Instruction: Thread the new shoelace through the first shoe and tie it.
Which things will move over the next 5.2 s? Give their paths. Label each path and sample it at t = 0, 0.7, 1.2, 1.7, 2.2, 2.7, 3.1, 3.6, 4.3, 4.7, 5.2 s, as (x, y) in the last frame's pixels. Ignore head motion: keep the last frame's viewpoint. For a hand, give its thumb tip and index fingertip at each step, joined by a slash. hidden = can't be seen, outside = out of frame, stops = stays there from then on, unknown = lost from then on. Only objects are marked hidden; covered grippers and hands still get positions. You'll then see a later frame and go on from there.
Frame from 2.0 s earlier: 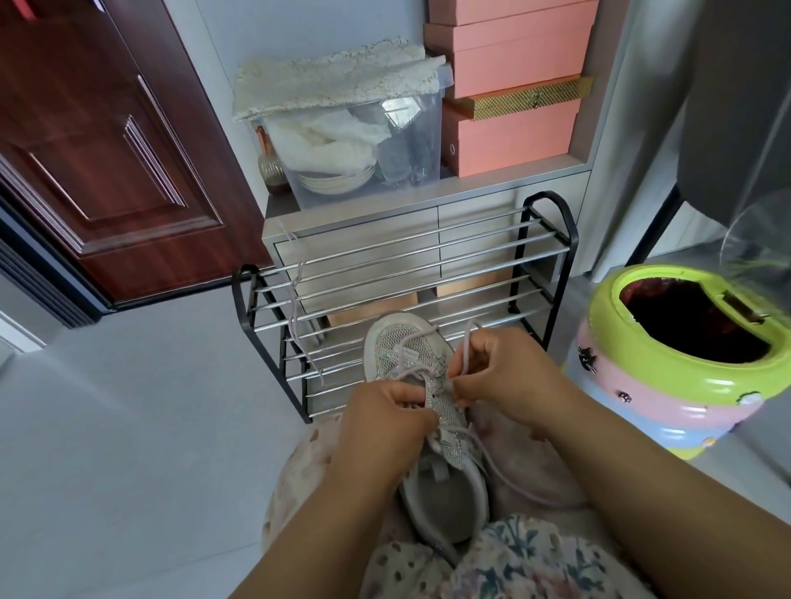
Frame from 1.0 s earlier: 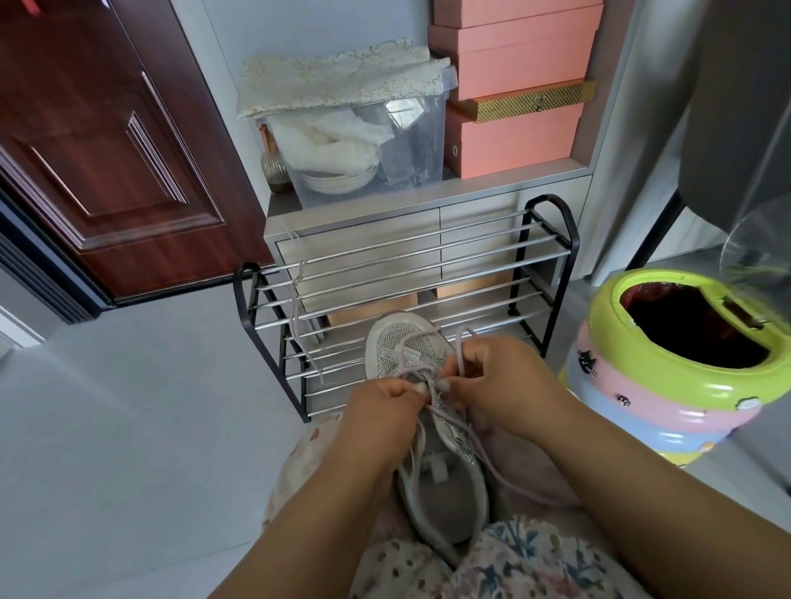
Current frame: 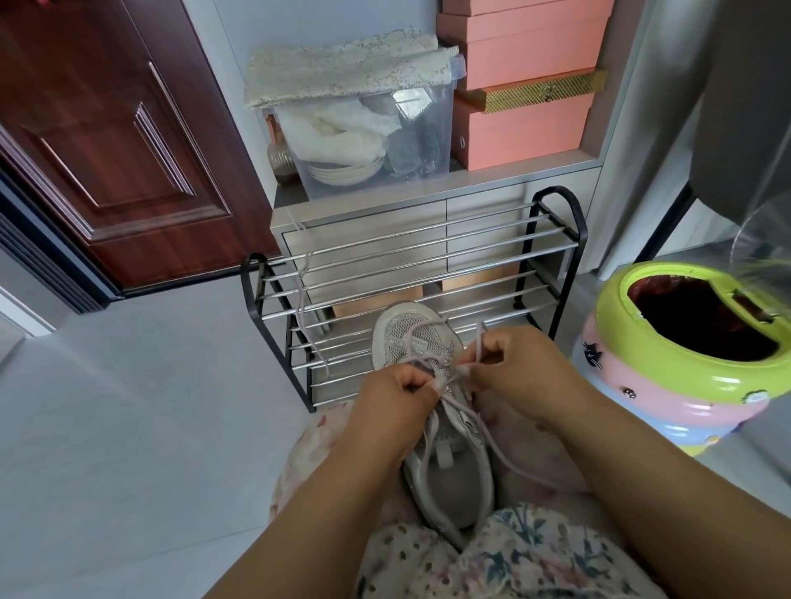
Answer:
pale pink shoelace: (442, 380) (438, 385) (439, 379) (433, 373) (443, 376) (438, 376) (436, 383) (429, 386) (423, 384) (442, 385) (429, 383)
left hand: (444, 376)/(444, 393) (430, 375)/(440, 394) (434, 373)/(438, 397) (406, 357)/(410, 380) (445, 380)/(438, 379) (425, 374)/(425, 389) (426, 382)/(421, 400) (376, 371)/(381, 376) (317, 332)/(322, 355) (440, 386)/(437, 381) (364, 334)/(367, 353)
right hand: (458, 370)/(458, 370) (448, 393)/(443, 384) (436, 403)/(446, 372) (451, 408)/(445, 374) (452, 418)/(438, 378) (443, 427)/(435, 378) (426, 410)/(434, 381) (489, 311)/(481, 336) (476, 314)/(480, 334) (483, 309)/(473, 335) (455, 345)/(468, 357)

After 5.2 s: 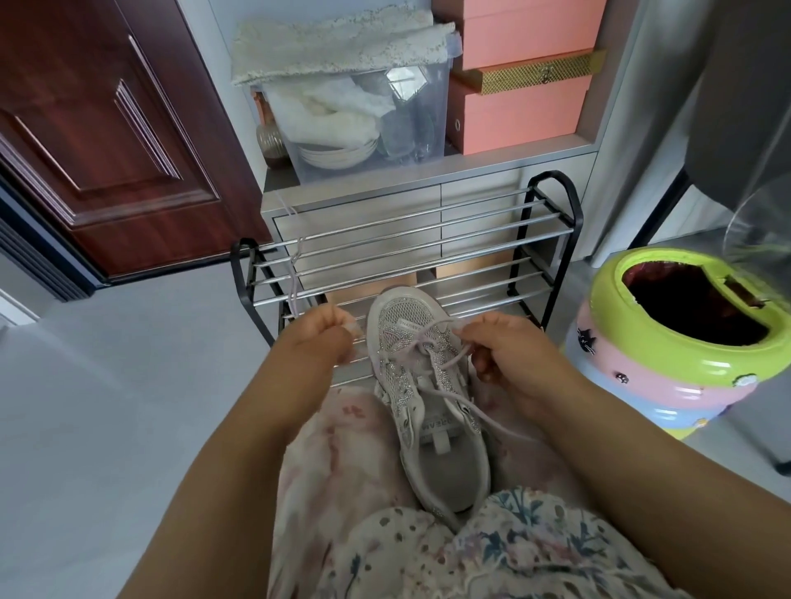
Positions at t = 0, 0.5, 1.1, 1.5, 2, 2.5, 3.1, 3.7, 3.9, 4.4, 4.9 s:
pale pink shoelace: (426, 368) (429, 372) (423, 376) (419, 377) (405, 347) (399, 337) (393, 369) (393, 357) stops
left hand: (361, 318)/(363, 337) (426, 378)/(408, 351) (403, 389)/(390, 404) (370, 396)/(367, 411) (327, 290)/(344, 307) (333, 275)/(380, 303) (386, 374)/(388, 358) (381, 379)/(384, 369) stops
right hand: (452, 330)/(466, 341) (451, 318)/(456, 338) (434, 331)/(445, 351) (434, 350)/(444, 360) (430, 341)/(442, 350) (384, 325)/(387, 344) (408, 322)/(405, 356) (408, 409)/(442, 409) (446, 407)/(415, 407) (426, 420)/(397, 381) (424, 415)/(398, 381)

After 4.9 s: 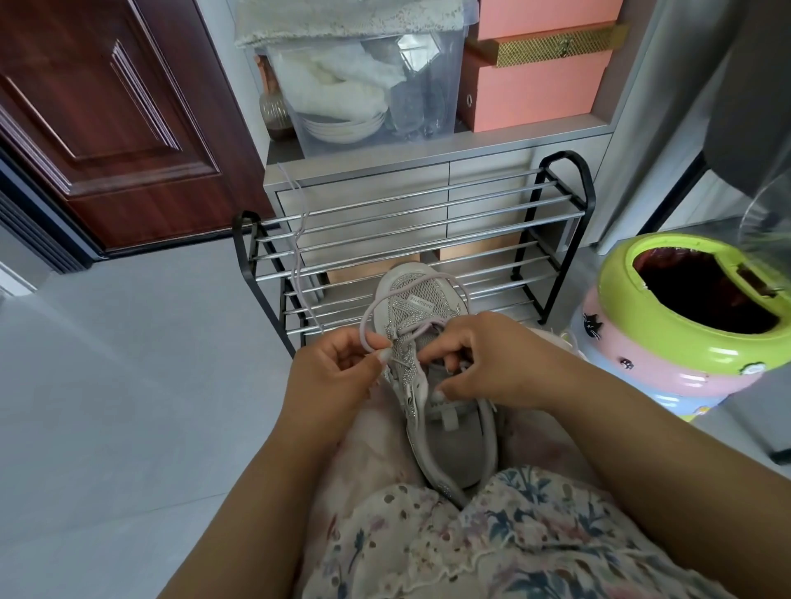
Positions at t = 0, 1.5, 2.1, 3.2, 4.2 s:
pale pink shoelace: (403, 335) (430, 356) (432, 355) (436, 356) (446, 314)
left hand: (386, 351)/(389, 345) (352, 296)/(355, 321) (399, 340)/(401, 342) (395, 395)/(415, 354) (405, 231)/(429, 246)
right hand: (432, 392)/(406, 357) (499, 260)/(513, 279) (489, 246)/(509, 272) (463, 346)/(490, 357) (457, 341)/(461, 352)

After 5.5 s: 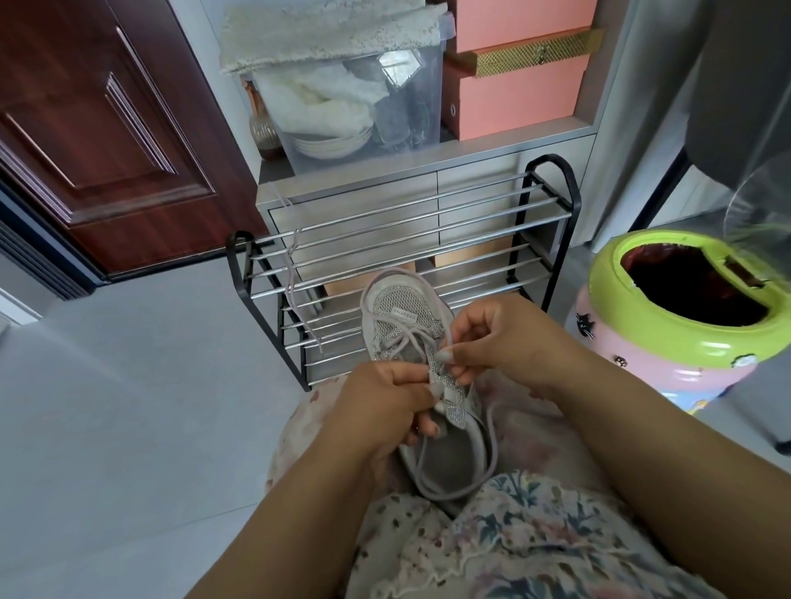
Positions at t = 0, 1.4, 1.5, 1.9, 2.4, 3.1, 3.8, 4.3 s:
pale pink shoelace: (424, 343) (428, 350) (421, 350) (435, 359) (433, 350) (395, 364) (397, 347) (395, 349)
left hand: (439, 389)/(448, 383) (345, 292)/(364, 295) (287, 271)/(296, 275) (425, 345)/(412, 356) (428, 340)/(411, 345) (336, 301)/(339, 307) (381, 334)/(392, 324) (386, 354)/(389, 368)
right hand: (437, 361)/(448, 352) (460, 393)/(454, 360) (459, 390)/(455, 360) (463, 394)/(454, 349) (461, 395)/(449, 340) (441, 379)/(436, 337) (386, 318)/(401, 322) (387, 305)/(405, 318)

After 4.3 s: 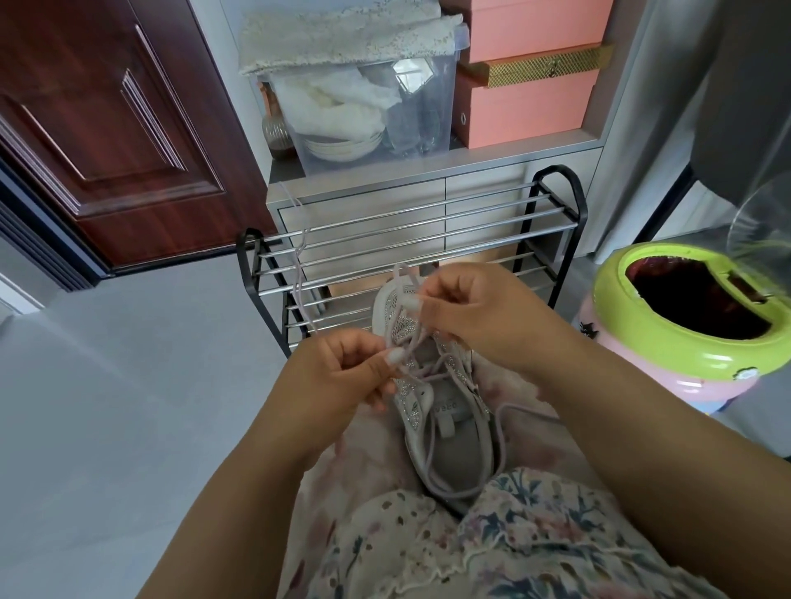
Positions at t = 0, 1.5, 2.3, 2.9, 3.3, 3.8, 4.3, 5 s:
pale pink shoelace: (408, 346) (406, 377) (428, 372) (429, 377) (433, 381) (429, 377) (410, 383) (431, 367)
left hand: (399, 351)/(401, 365) (418, 390)/(411, 381) (374, 343)/(385, 362) (421, 369)/(412, 358) (421, 415)/(424, 372) (409, 414)/(426, 393) (407, 413)/(401, 389) (412, 414)/(410, 389)
right hand: (402, 302)/(419, 317) (423, 397)/(416, 390) (462, 291)/(467, 301) (448, 393)/(476, 389) (484, 366)/(510, 372) (432, 386)/(436, 400) (417, 391)/(416, 392) (460, 369)/(456, 374)

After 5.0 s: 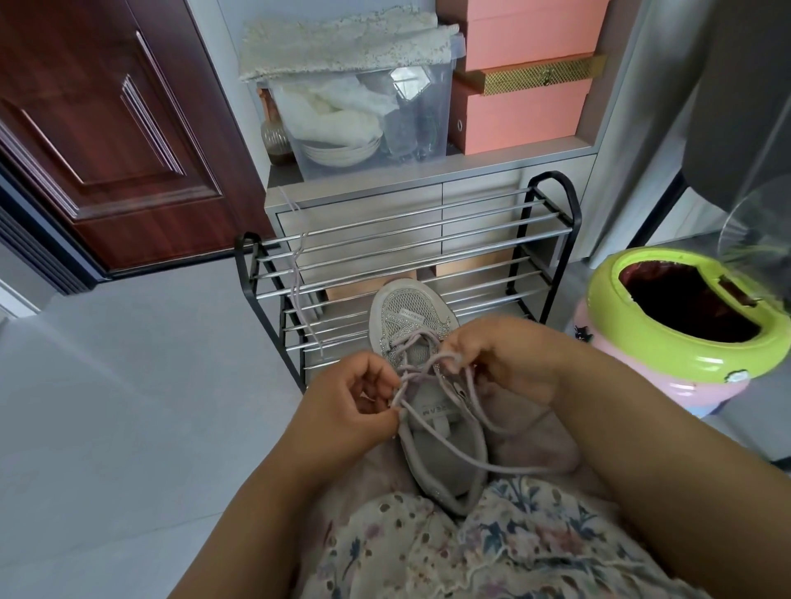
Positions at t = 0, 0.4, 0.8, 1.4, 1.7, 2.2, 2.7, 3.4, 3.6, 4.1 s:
grey mesh sneaker: (429, 395) (439, 398) (439, 398) (439, 398) (450, 392) (455, 399) (455, 404) (455, 404) (437, 397) (441, 396)
pale pink shoelace: (426, 368) (446, 351) (438, 334) (426, 357) (434, 344) (430, 364) (433, 362) (441, 368) (439, 369) (449, 369)
left hand: (408, 415)/(406, 391) (474, 362)/(472, 353) (447, 333)/(455, 350) (361, 271)/(374, 276) (439, 361)/(443, 385) (456, 401)/(466, 401) (459, 395)/(466, 402) (448, 395)/(447, 418) (416, 377)/(413, 400) (472, 403)/(455, 404)
right hand: (455, 371)/(451, 375) (435, 314)/(412, 337) (425, 316)/(415, 329) (489, 372)/(496, 383) (473, 343)/(472, 336) (458, 377)/(460, 361) (448, 389)/(449, 377) (463, 406)/(448, 370) (472, 398)/(458, 371) (451, 358)/(478, 349)

